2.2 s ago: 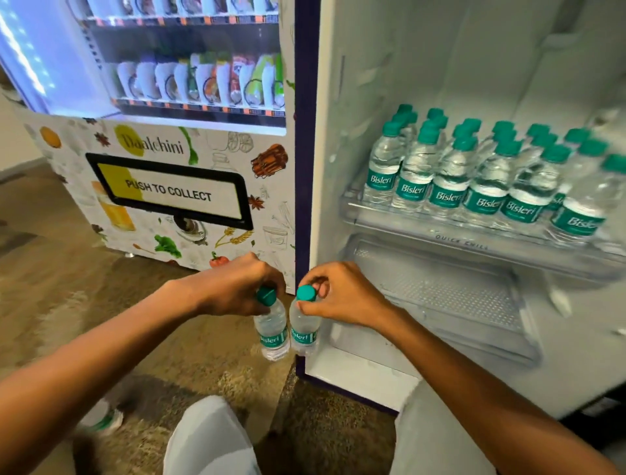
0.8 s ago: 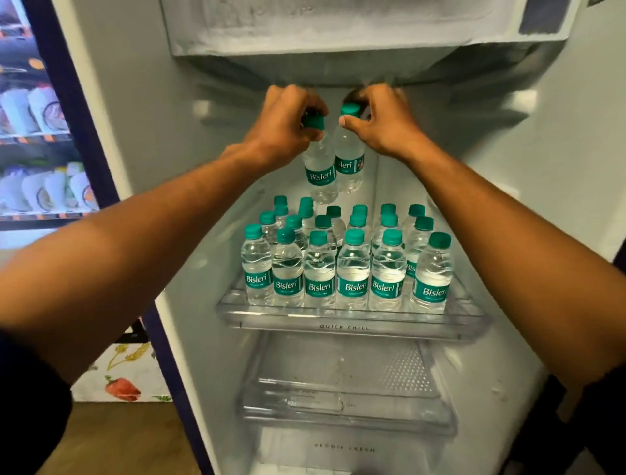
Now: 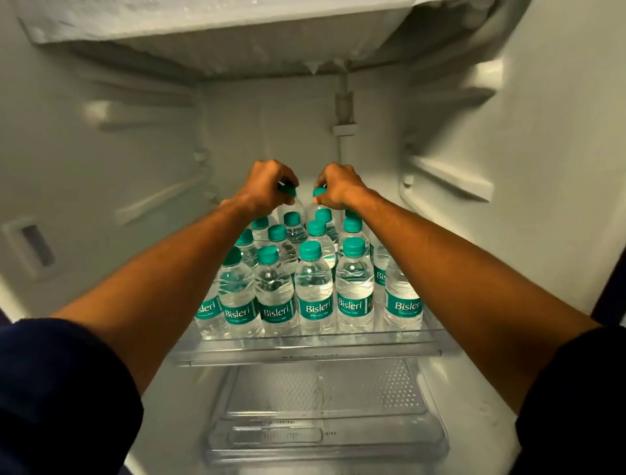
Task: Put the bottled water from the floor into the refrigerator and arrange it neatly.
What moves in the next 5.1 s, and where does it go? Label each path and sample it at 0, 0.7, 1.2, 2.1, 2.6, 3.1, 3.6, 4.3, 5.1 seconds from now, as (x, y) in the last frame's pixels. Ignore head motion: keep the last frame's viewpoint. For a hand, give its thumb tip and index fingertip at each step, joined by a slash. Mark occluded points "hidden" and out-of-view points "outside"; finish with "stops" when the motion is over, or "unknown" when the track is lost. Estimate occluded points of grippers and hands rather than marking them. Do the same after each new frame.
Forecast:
small water bottle with teal cap: (321, 206) (314, 212) (310, 217) stops
left hand: (290, 201)/(295, 185) (287, 205)/(286, 176) (252, 217)/(216, 161) outside/(117, 415) outside outside outside outside outside
right hand: (314, 201)/(318, 186) (305, 201)/(317, 181) (271, 200)/(288, 146) (200, 436)/(230, 354) outside outside outside outside outside

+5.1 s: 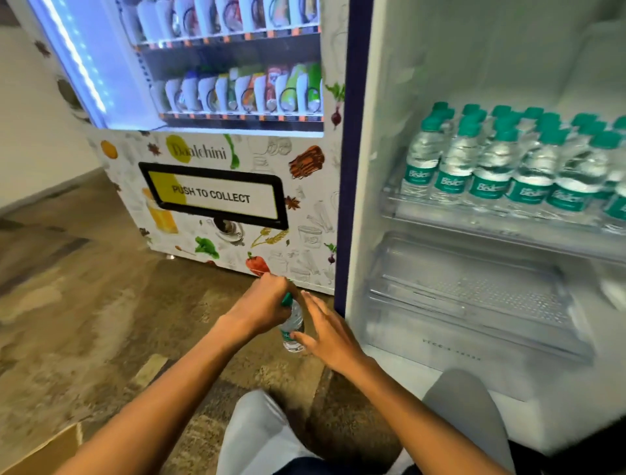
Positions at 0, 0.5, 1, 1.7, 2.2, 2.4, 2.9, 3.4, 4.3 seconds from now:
small water bottle with teal cap: (292, 324) (380, 314) (505, 221) outside (592, 62) (571, 90) (561, 116) (558, 127) hidden
left hand: (287, 308)/(299, 295) (400, 288)/(400, 267) (573, 135)/(539, 130) (541, 115)/(508, 88) (531, 119)/(503, 99) (536, 116)/(507, 92) (533, 120)/(506, 93) (538, 119)/(510, 92) (548, 132)/(507, 99)
right hand: (292, 332)/(304, 288) (380, 318)/(389, 287) (509, 211)/(512, 192) outside (585, 45)/(601, 35) (561, 79)/(584, 72) (547, 121)/(572, 111) (550, 135)/(570, 125) (534, 111)/(552, 97)

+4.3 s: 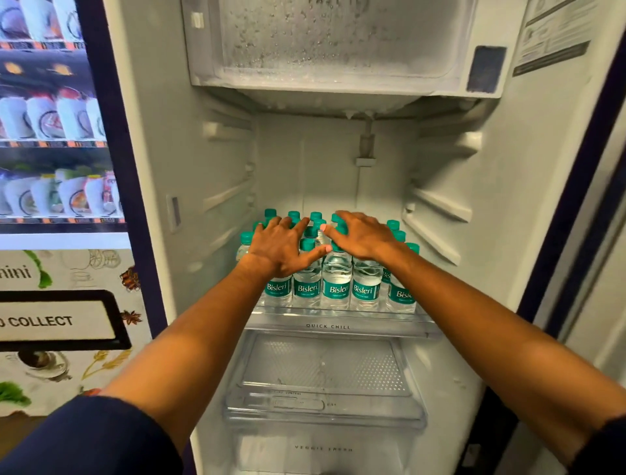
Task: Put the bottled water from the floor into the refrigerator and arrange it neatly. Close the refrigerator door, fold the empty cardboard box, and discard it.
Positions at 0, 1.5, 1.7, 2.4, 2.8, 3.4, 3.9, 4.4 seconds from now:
left hand: (329, 247)/(306, 216) (304, 209)/(289, 186) (318, 165)/(292, 147) outside unknown
right hand: (322, 227)/(337, 212) (338, 213)/(360, 200) (342, 143)/(368, 140) outside outside unknown

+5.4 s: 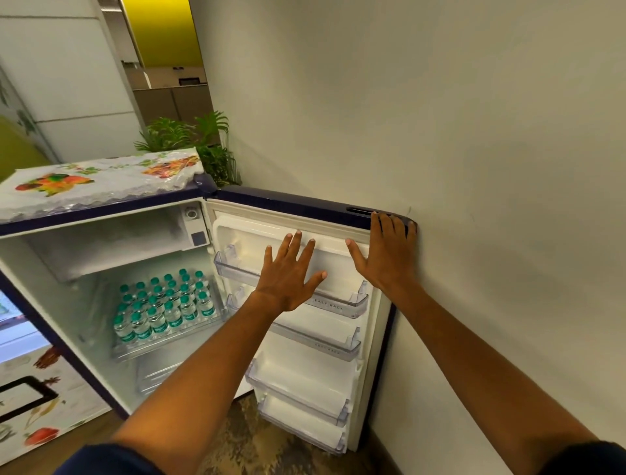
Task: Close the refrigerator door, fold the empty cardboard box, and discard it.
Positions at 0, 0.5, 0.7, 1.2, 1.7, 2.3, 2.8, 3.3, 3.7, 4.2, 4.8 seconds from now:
purple refrigerator door: (305, 318) (291, 340) (284, 354) (215, 369) (190, 351) (179, 331) (180, 319) (186, 314) (187, 314) (257, 360) (257, 360)
left hand: (325, 273)/(312, 237) (264, 327)/(253, 280) (214, 345)/(206, 296) (38, 390)/(60, 344) outside outside outside outside outside (1, 300)/outside (40, 431)/outside
right hand: (350, 240)/(377, 222) (301, 281)/(327, 271) (248, 305)/(277, 289) (38, 372)/(89, 331) outside (86, 268)/(89, 235) (67, 261)/(80, 225) (63, 252)/(80, 216) (60, 253)/(79, 215) (61, 276)/(81, 238) (90, 388)/(104, 341)

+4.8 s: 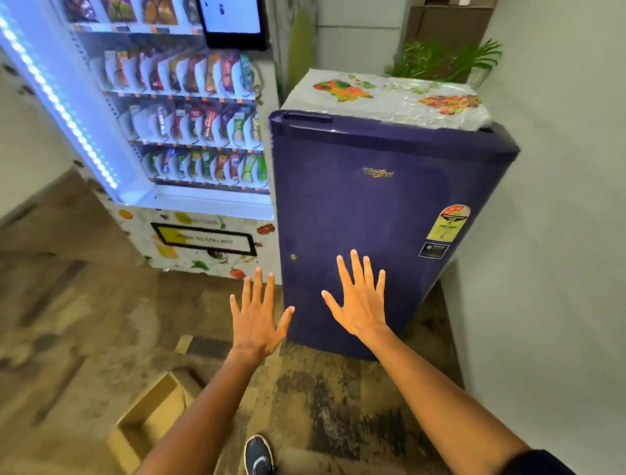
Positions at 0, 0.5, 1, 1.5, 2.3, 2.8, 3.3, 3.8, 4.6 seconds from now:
brown cardboard box: (156, 421) (156, 421) (156, 421) (156, 421) (156, 421) (159, 430) (140, 419) (113, 366) (122, 309)
left hand: (292, 306)/(268, 274) (188, 377)/(157, 351) (41, 436)/(4, 424) (76, 423)/(51, 422) (150, 455)/(133, 450) outside/(119, 467) (115, 466)/(111, 459) (71, 398)/(56, 388) (82, 310)/(75, 283)
right hand: (325, 292)/(344, 258) (208, 364)/(217, 318) (95, 395)/(105, 348) (114, 407)/(125, 369) (178, 425)/(184, 397) (202, 421)/(202, 417) (183, 401)/(181, 399) (169, 346)/(163, 341) (135, 295)/(146, 286)

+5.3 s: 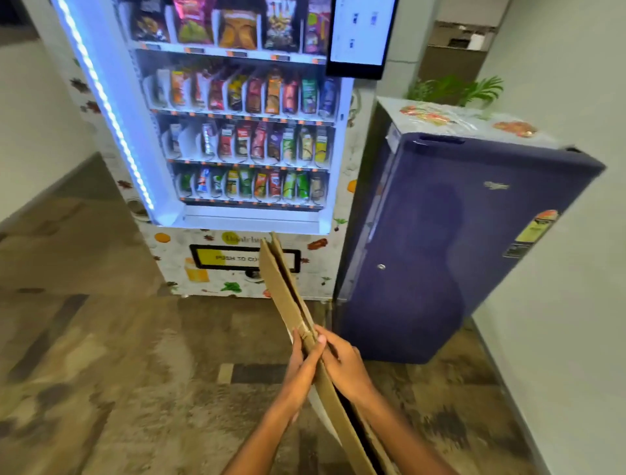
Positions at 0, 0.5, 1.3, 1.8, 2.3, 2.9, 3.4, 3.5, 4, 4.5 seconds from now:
brown cardboard box: (315, 357) (402, 402) outside outside outside outside outside outside outside outside
left hand: (327, 336)/(311, 320) (391, 393)/(389, 382) outside outside outside outside outside outside outside outside
right hand: (317, 339)/(306, 324) (404, 421)/(413, 382) outside outside unknown

